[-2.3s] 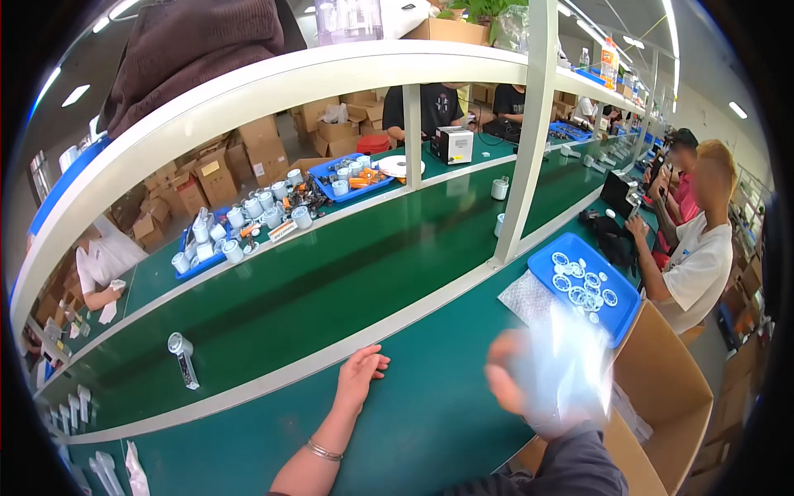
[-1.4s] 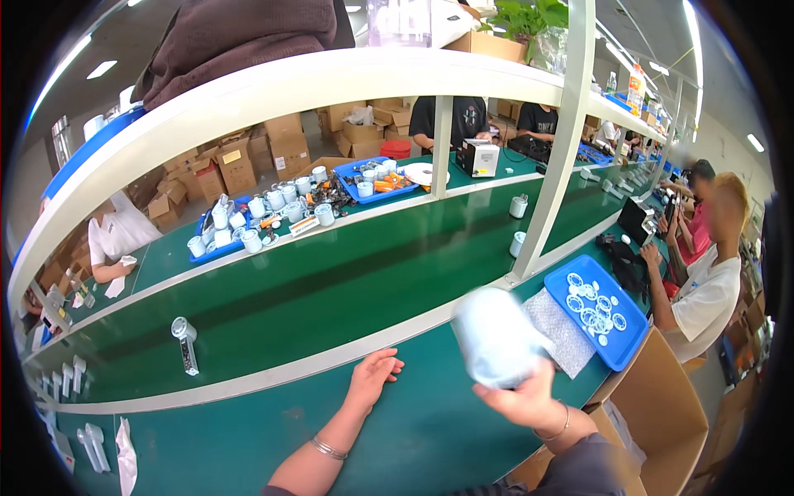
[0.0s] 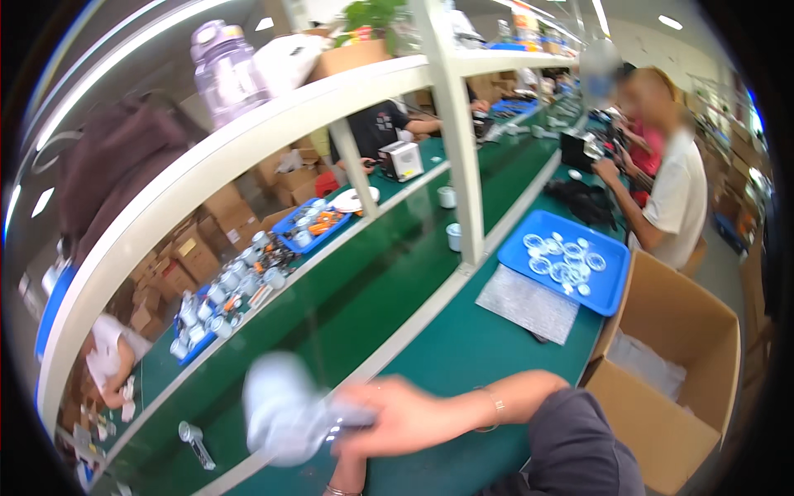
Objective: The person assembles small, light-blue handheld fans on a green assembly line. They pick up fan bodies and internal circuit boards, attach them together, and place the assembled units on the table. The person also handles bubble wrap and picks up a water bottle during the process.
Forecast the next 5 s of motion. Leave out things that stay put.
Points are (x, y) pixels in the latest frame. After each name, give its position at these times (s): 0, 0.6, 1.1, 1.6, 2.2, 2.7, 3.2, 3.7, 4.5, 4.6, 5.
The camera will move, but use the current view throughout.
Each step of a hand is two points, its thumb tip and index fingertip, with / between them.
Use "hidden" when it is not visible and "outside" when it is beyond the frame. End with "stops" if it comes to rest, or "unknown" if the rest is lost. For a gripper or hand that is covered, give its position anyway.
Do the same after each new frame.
light-blue handheld fan: (295, 412) (259, 394) (230, 370) (222, 367) (287, 320) (308, 311) stops
light-blue handheld fan: (455, 236) (455, 236) (455, 236) (455, 236) (455, 236) (455, 236) (438, 243) (334, 374) (353, 387) stops
right hand: (343, 446)/(343, 418) (358, 406)/(349, 376) (357, 367)/(350, 363) (360, 355)/(353, 355) (333, 331)/(345, 332) (385, 271)/(388, 262) (439, 263)/(435, 249) (347, 382)/(367, 362) (387, 357)/(390, 354) stops

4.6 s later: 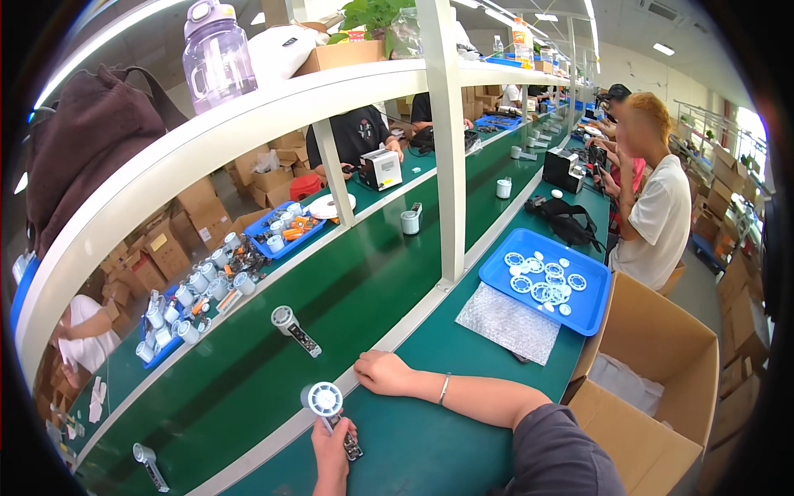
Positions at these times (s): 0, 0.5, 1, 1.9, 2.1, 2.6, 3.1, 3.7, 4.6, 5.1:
light-blue handheld fan: (330, 412) (331, 411) (331, 411) (348, 422) (340, 429) (346, 435) (346, 437) (346, 439) (352, 443) (340, 434)
left hand: (345, 420)/(339, 412) (344, 420)/(339, 411) (346, 420)/(340, 411) (368, 434)/(360, 415) (372, 436)/(356, 414) (374, 443)/(370, 433) (371, 441)/(368, 433) (372, 444)/(362, 434) (378, 452)/(366, 443) (363, 438)/(354, 430)
right hand: (360, 374)/(363, 371) (361, 374)/(364, 371) (370, 365)/(367, 365) (344, 389)/(340, 406) (342, 406)/(345, 417) (340, 415)/(350, 426) (341, 420)/(346, 409) (344, 415)/(354, 426) (348, 424)/(359, 426) (345, 405)/(356, 409)

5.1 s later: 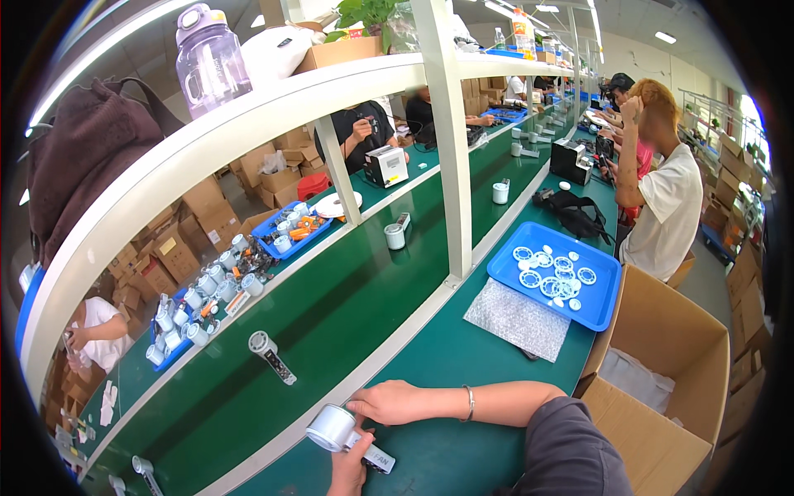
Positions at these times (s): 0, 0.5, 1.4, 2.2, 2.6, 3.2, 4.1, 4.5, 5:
light-blue handheld fan: (344, 435) (354, 439) (343, 433) (357, 443) (328, 428) (343, 427) (358, 425) (360, 421) (331, 413)
light-blue handheld fan: (397, 232) (397, 232) (397, 232) (397, 232) (397, 232) (375, 241) (355, 260) (370, 404) (374, 405)
left hand: (371, 437)/(362, 430) (377, 444)/(373, 443) (365, 437)/(365, 439) (385, 452)/(376, 438) (348, 424)/(353, 425) (381, 436)/(370, 424) (394, 438)/(374, 418) (394, 436)/(374, 422) (358, 419)/(344, 407)
right hand: (353, 404)/(364, 408) (359, 416)/(370, 422) (360, 414)/(371, 419) (357, 425)/(386, 428) (360, 354)/(362, 337) (377, 261)/(372, 239) (380, 275)/(379, 251) (423, 396)/(430, 366) (362, 370)/(392, 356)

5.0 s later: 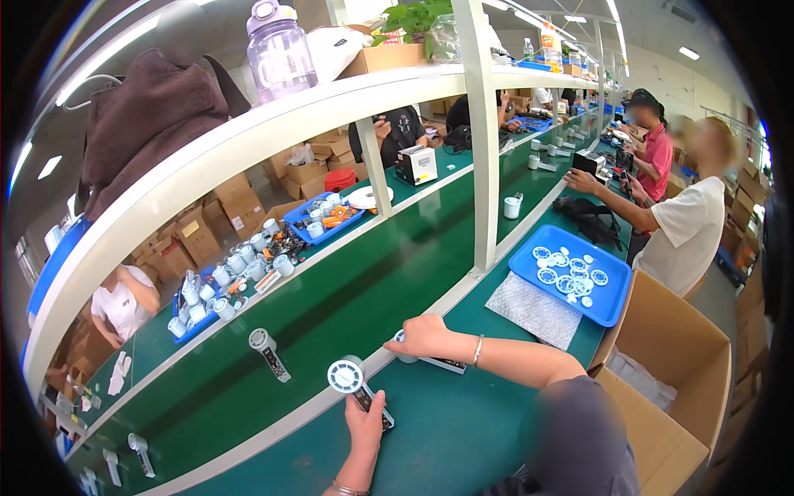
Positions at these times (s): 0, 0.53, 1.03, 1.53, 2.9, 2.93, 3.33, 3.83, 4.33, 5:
light-blue handheld fan: (419, 351) (415, 348) (388, 345) stops
left hand: (380, 394)/(367, 383) (385, 395)/(380, 385) (364, 391)/(369, 384) (368, 392)/(372, 387) (363, 392)/(369, 389) (363, 391)/(368, 390) (365, 392)/(371, 388) (372, 392)/(373, 384) stops
right hand: (388, 347)/(416, 338) (433, 370)/(438, 356) (394, 353)/(397, 365) (396, 365)/(394, 365) (404, 363)/(399, 356) stops

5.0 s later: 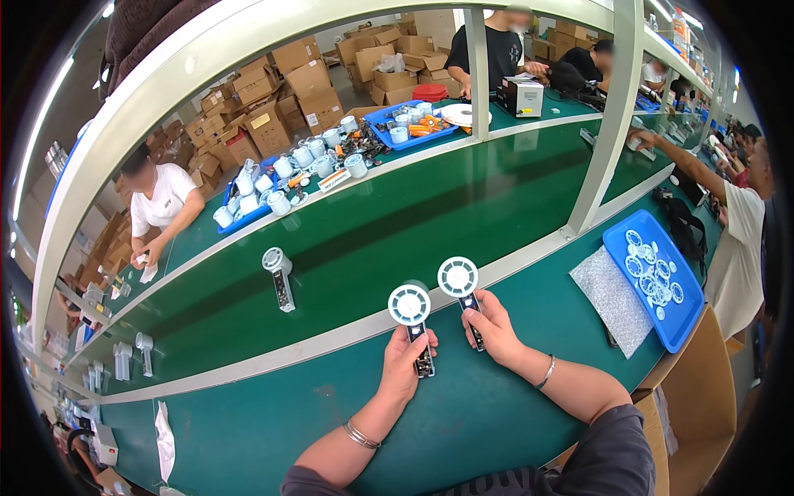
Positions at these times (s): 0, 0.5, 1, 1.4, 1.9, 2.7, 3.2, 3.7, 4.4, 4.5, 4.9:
light-blue handheld fan: (413, 320) (412, 320) (411, 320) (411, 320) (412, 321) (414, 320) (414, 320) (415, 318) (418, 318) (417, 317) (427, 331)
light-blue handheld fan: (463, 291) (463, 291) (464, 291) (473, 293) (466, 306) (473, 296) (472, 294) (475, 292) (479, 284) (474, 280) (471, 302)
left hand: (425, 335)/(425, 318) (425, 335)/(424, 317) (424, 335)/(424, 318) (424, 336)/(422, 318) (425, 338)/(423, 322) (426, 337)/(425, 319) (426, 336)/(425, 320) (428, 336)/(426, 322) (434, 340)/(426, 327) (432, 339)/(423, 325) (428, 361)/(418, 343)

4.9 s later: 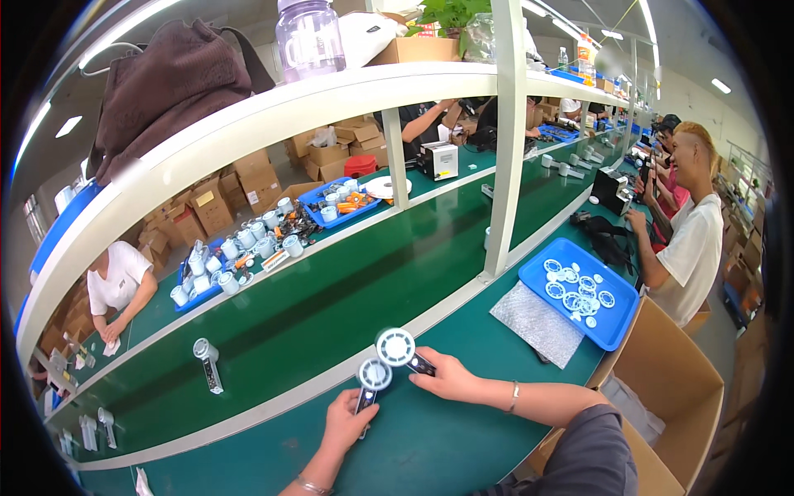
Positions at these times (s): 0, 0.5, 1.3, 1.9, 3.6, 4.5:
light-blue handheld fan: (371, 383) (357, 431) (312, 440) (355, 467) (279, 455) outside
light-blue handheld fan: (403, 352) (464, 403) (574, 344) (471, 421) (593, 356) (655, 453)
left hand: (376, 408)/(365, 395) (354, 454)/(347, 438) (320, 477)/(306, 450) (347, 489)/(339, 468) (318, 493)/(285, 471) outside/(249, 495)
right hand: (416, 377)/(415, 356) (486, 422)/(485, 406) (543, 407)/(551, 376) (494, 442)/(501, 424) (535, 434)/(539, 381) (598, 413)/(607, 392)

